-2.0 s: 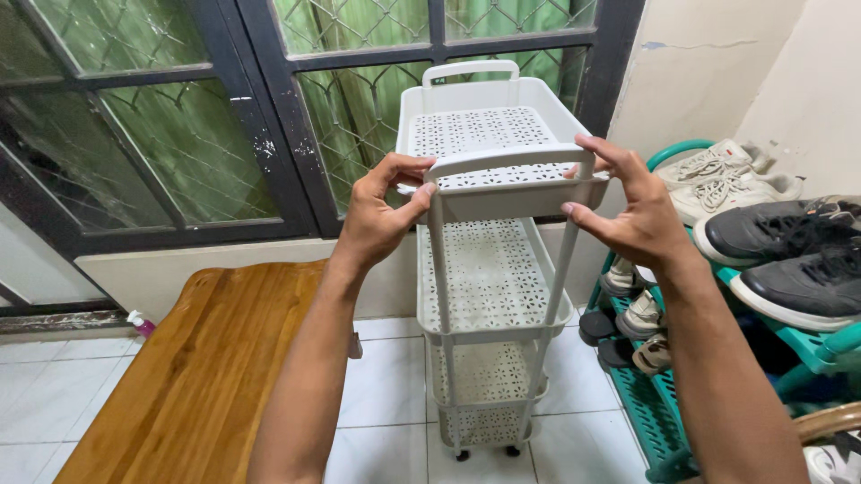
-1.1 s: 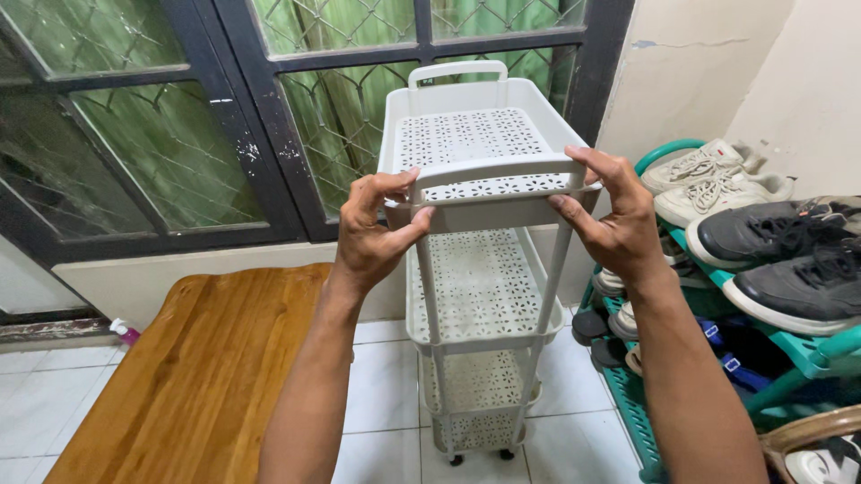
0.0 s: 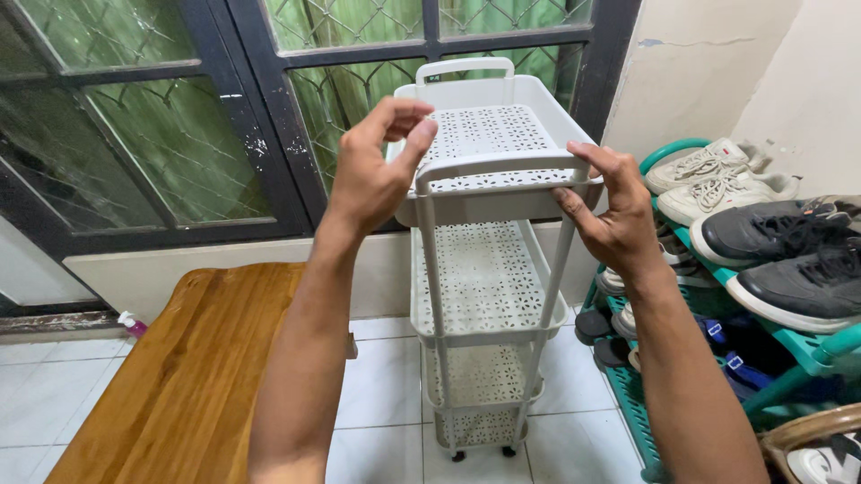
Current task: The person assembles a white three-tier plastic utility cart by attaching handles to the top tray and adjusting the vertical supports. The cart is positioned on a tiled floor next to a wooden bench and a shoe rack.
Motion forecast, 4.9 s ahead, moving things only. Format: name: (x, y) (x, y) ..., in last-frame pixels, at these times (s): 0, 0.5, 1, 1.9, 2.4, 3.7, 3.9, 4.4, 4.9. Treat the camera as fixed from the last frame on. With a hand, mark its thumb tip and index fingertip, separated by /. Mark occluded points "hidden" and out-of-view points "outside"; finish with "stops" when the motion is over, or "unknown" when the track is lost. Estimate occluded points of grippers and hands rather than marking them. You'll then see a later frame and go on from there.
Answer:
left hand: (428, 129)/(428, 114) (463, 75)/(479, 72) (448, 141)/(442, 160) (438, 138)/(441, 146) (450, 133)/(462, 118) (440, 297)/(434, 278) (438, 308)/(436, 291) (437, 303)/(435, 308) (408, 279)/(412, 282)
right hand: (556, 194)/(576, 147) (557, 196)/(580, 150) (560, 197)/(579, 149) (582, 155)/(563, 146) (582, 161)/(563, 150) (554, 284)/(544, 267) (549, 297)/(538, 282) (543, 305)/(531, 307) (506, 322)/(502, 330)

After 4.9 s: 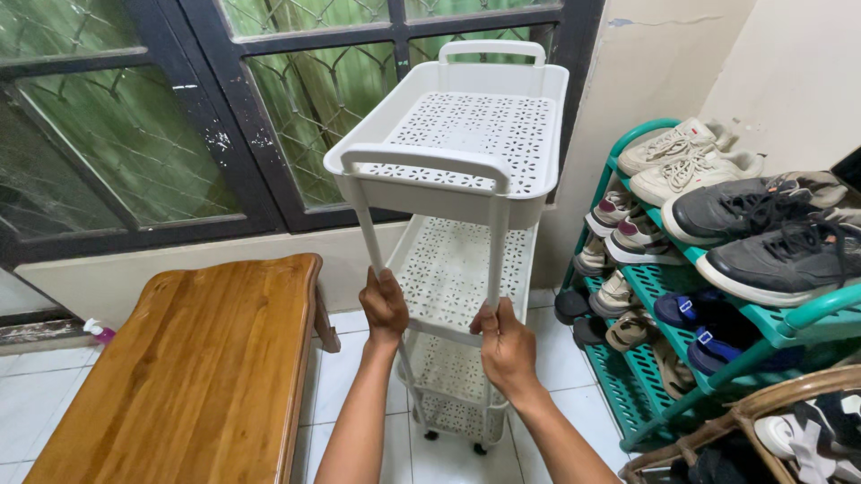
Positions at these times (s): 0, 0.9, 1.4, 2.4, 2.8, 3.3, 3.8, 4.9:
left hand: (384, 271)/(389, 273) (415, 284)/(415, 284) (432, 271)/(419, 268) (435, 250)/(420, 270) (426, 247)/(427, 267) (430, 249)/(428, 271) (434, 266)/(411, 263) (442, 339)/(441, 355)
right hand: (484, 307)/(482, 315) (522, 290)/(513, 303) (530, 260)/(525, 263) (521, 223)/(523, 249) (515, 228)/(524, 252) (516, 226)/(519, 245) (518, 218)/(517, 237) (518, 344)/(517, 325)

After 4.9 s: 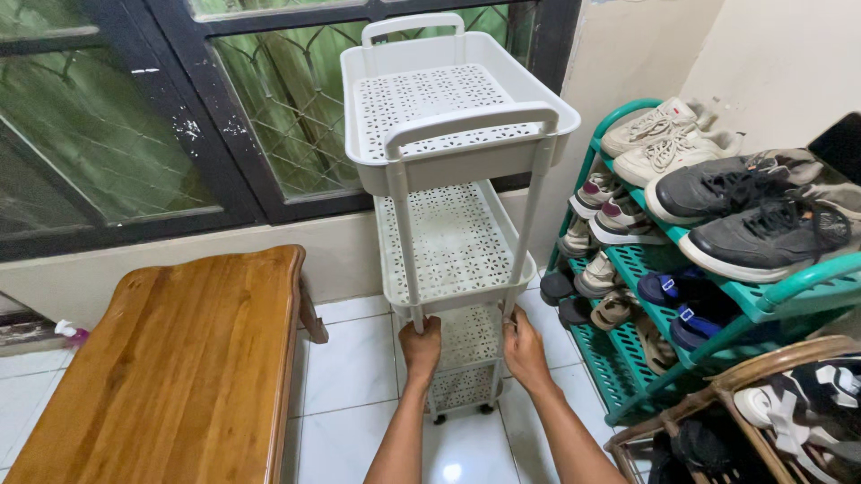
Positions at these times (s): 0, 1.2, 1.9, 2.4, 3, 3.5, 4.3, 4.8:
left hand: (434, 320)/(433, 336) (429, 319)/(428, 333) (432, 331)/(430, 343) (428, 363)/(408, 352) (430, 377)/(425, 379) (432, 383)/(417, 375) (474, 337)/(460, 321) (528, 279)/(513, 259)
right hand: (509, 323)/(507, 304) (490, 306)/(488, 322) (487, 310)/(489, 327) (487, 309)/(487, 326) (499, 372)/(514, 358) (491, 372)/(495, 354) (516, 339)/(523, 333) (524, 246)/(510, 235)

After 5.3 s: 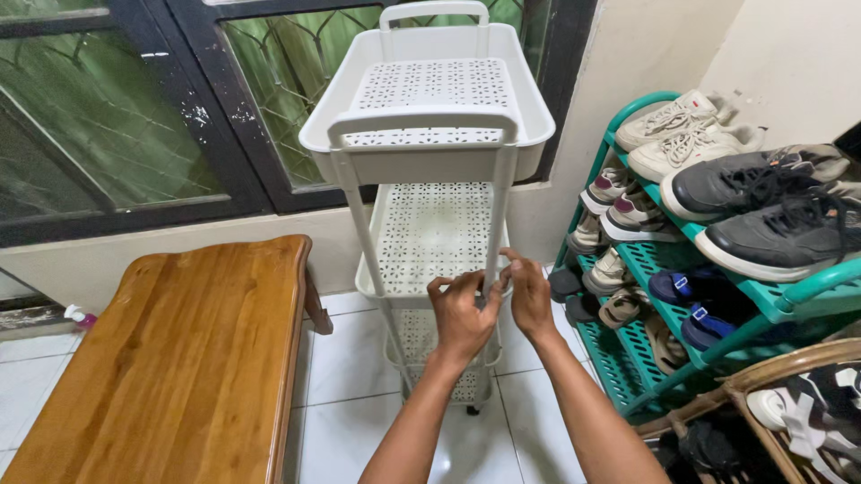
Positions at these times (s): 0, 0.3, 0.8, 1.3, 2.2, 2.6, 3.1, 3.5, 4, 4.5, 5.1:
white plastic utility cart: (435, 231) (434, 237) (441, 233) (445, 235) (453, 233) (451, 239) (447, 237) (447, 232) (448, 228) stops
left hand: (500, 285)/(489, 278) (467, 287)/(456, 295) (401, 264)/(394, 285) (387, 261)/(386, 268) (359, 231)/(367, 242) (347, 233)/(355, 248) (355, 199)/(341, 205) (350, 200)/(347, 215) (356, 204)/(344, 220) (347, 197)/(346, 208) (350, 200)/(349, 214)
right hand: (516, 265)/(504, 259) (485, 294)/(473, 284) (471, 280)/(471, 252) (499, 272)/(516, 248) (490, 282)/(505, 265) (479, 293)/(494, 278) (546, 206)/(584, 193) (553, 171)/(561, 178) (558, 170)/(556, 188) (561, 166)/(558, 182) (551, 168)/(556, 187)

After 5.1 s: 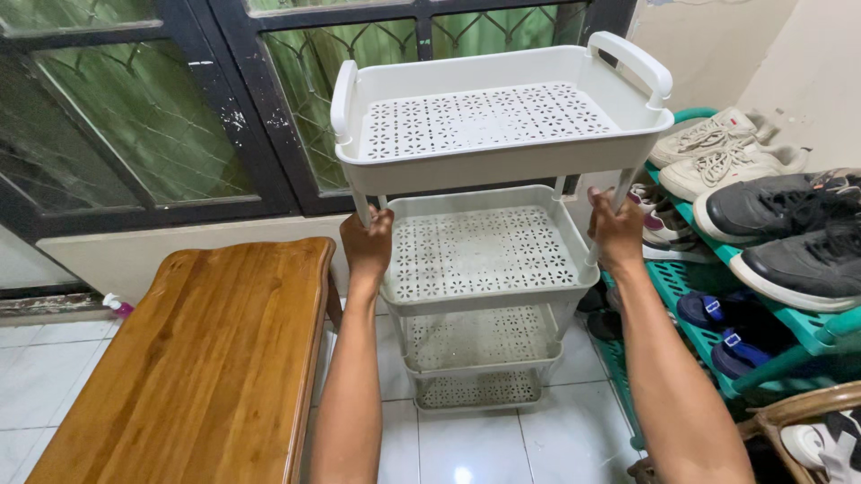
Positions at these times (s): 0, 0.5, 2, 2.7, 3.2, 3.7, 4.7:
left hand: (385, 214)/(383, 229) (381, 215)/(380, 226) (384, 194)/(381, 198) (364, 229)/(363, 221) (414, 312)/(399, 307) (406, 305)/(408, 303) (404, 303)/(408, 307)
right hand: (593, 190)/(598, 210) (618, 169)/(610, 183) (618, 165)/(613, 187) (620, 163)/(613, 184) (616, 165)/(612, 185) (620, 288)/(601, 283) (555, 284)/(555, 281)

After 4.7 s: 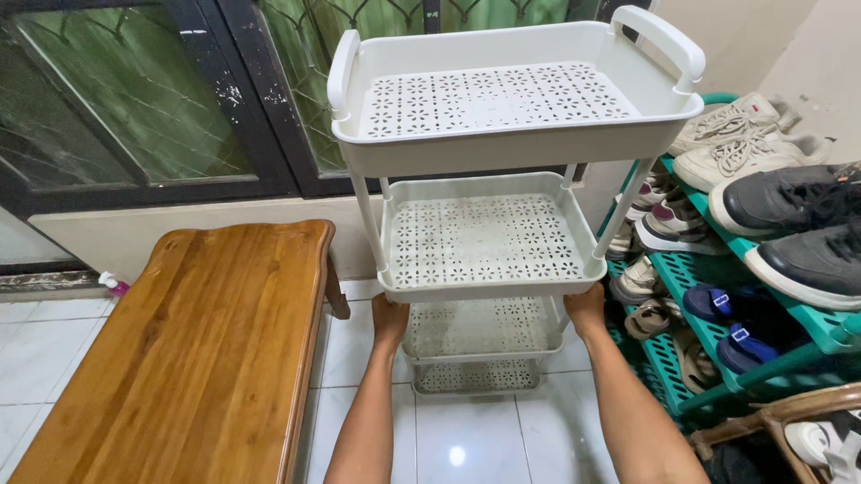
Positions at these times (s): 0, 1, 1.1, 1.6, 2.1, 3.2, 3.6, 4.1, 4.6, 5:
left hand: (406, 291)/(410, 295) (402, 291)/(407, 293) (403, 289)/(408, 289) (402, 290)/(407, 291) (406, 290)/(409, 295) (404, 304)/(397, 297) (403, 363)/(389, 339) (409, 352)/(404, 345) (402, 352)/(401, 352) (404, 346)/(395, 333)

